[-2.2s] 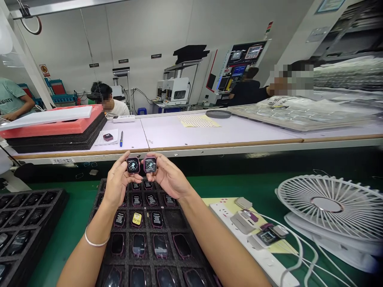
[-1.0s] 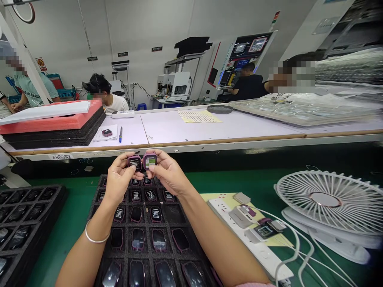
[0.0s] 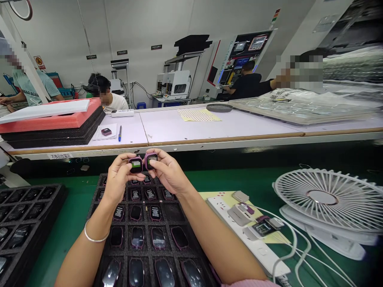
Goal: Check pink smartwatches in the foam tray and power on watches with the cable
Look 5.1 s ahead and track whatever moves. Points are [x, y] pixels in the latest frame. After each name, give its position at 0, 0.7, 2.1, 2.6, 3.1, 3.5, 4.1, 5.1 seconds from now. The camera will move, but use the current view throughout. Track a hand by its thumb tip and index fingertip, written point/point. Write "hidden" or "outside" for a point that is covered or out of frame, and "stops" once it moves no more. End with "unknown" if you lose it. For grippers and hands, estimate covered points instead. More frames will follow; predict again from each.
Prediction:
pink smartwatch: [136, 165] [135, 165] hidden hidden [149, 224] [131, 162] [122, 124] [116, 81]
pink smartwatch: [151, 161] [151, 161] [176, 202] [181, 208] [186, 215] [146, 160] [139, 120] [137, 74]
right hand: [149, 160]/[147, 153] [148, 164]/[147, 153] [190, 185]/[165, 187] unknown

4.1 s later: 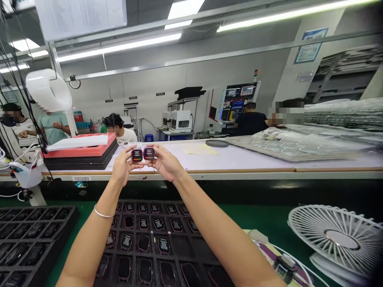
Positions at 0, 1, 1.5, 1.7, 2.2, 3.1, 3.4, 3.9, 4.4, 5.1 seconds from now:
pink smartwatch: [137, 155] [136, 131] [136, 132] [137, 135] [144, 194] [148, 217] [148, 222] [145, 221] [145, 210] [147, 204]
pink smartwatch: [149, 153] [148, 128] [149, 130] [150, 133] [156, 193] [160, 214] [160, 219] [157, 219] [156, 208] [160, 203]
left hand: [133, 152]/[136, 146] [140, 139]/[135, 120] [141, 140]/[135, 122] [144, 142]/[137, 125] [150, 204]/[144, 185] [147, 219]/[148, 206] [145, 224]/[147, 210] [144, 228]/[145, 210] [147, 217]/[145, 197] [154, 211]/[147, 192]
right hand: [152, 147]/[148, 146] [152, 138]/[147, 121] [152, 140]/[147, 123] [151, 142]/[148, 126] [158, 203]/[153, 185] [157, 220]/[156, 207] [158, 226]/[155, 212] [158, 228]/[153, 211] [159, 218]/[154, 199] [160, 213]/[156, 194]

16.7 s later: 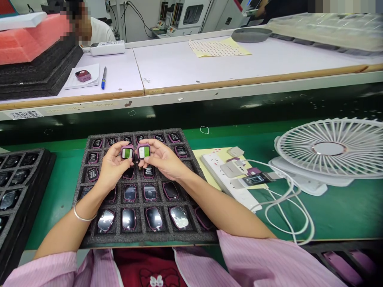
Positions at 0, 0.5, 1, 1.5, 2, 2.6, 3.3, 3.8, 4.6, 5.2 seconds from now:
pink smartwatch: [127, 153] [126, 155] [126, 152] [128, 151] [130, 155] [129, 160] [126, 158] [149, 164] [166, 169] [166, 169]
pink smartwatch: [144, 151] [146, 152] [147, 150] [148, 149] [149, 149] [151, 154] [145, 152] [172, 147] [181, 169] [182, 165]
left hand: [134, 158]/[128, 144] [134, 154]/[128, 147] [134, 158]/[128, 143] [132, 160]/[128, 141] [131, 153]/[129, 147] [129, 150]/[129, 152] [136, 158]/[128, 152] [155, 172]/[150, 158] [146, 179]/[147, 170] [156, 185]/[152, 177]
right hand: [142, 158]/[140, 144] [142, 156]/[141, 146] [142, 159]/[143, 143] [142, 159]/[144, 141] [145, 150]/[144, 144] [151, 141]/[148, 147] [147, 149]/[141, 145] [174, 161]/[170, 141] [183, 185]/[175, 179] [94, 281]/[58, 281]

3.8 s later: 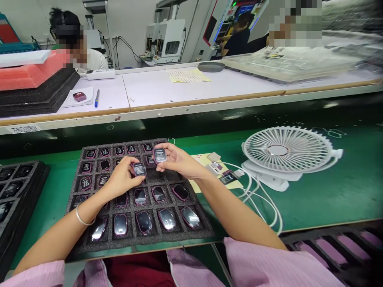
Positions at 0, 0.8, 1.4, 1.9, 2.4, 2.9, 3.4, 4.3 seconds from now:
pink smartwatch: [139, 170] [155, 176] [155, 176] [155, 176] [155, 176] [155, 176] [155, 176] hidden
pink smartwatch: [160, 155] [169, 175] [170, 171] stops
pink smartwatch: [80, 201] [80, 201] [80, 201] [81, 202] [83, 202] [84, 203] [91, 185] [110, 166]
pink smartwatch: hidden hidden hidden hidden hidden [95, 209] [104, 189] [119, 167]
left hand: [144, 176]/[139, 164] [135, 183]/[136, 175] [145, 189]/[142, 182] [97, 206]/[97, 197] [86, 204]/[80, 202] [86, 207]/[82, 201] [96, 189]/[96, 178] [114, 171]/[112, 161]
right hand: [158, 165]/[155, 149] [168, 187]/[161, 182] [85, 286]/[50, 284] [107, 217]/[95, 212] [96, 207]/[102, 199] [98, 207]/[93, 204] [97, 184]/[99, 177] [122, 168]/[119, 161]

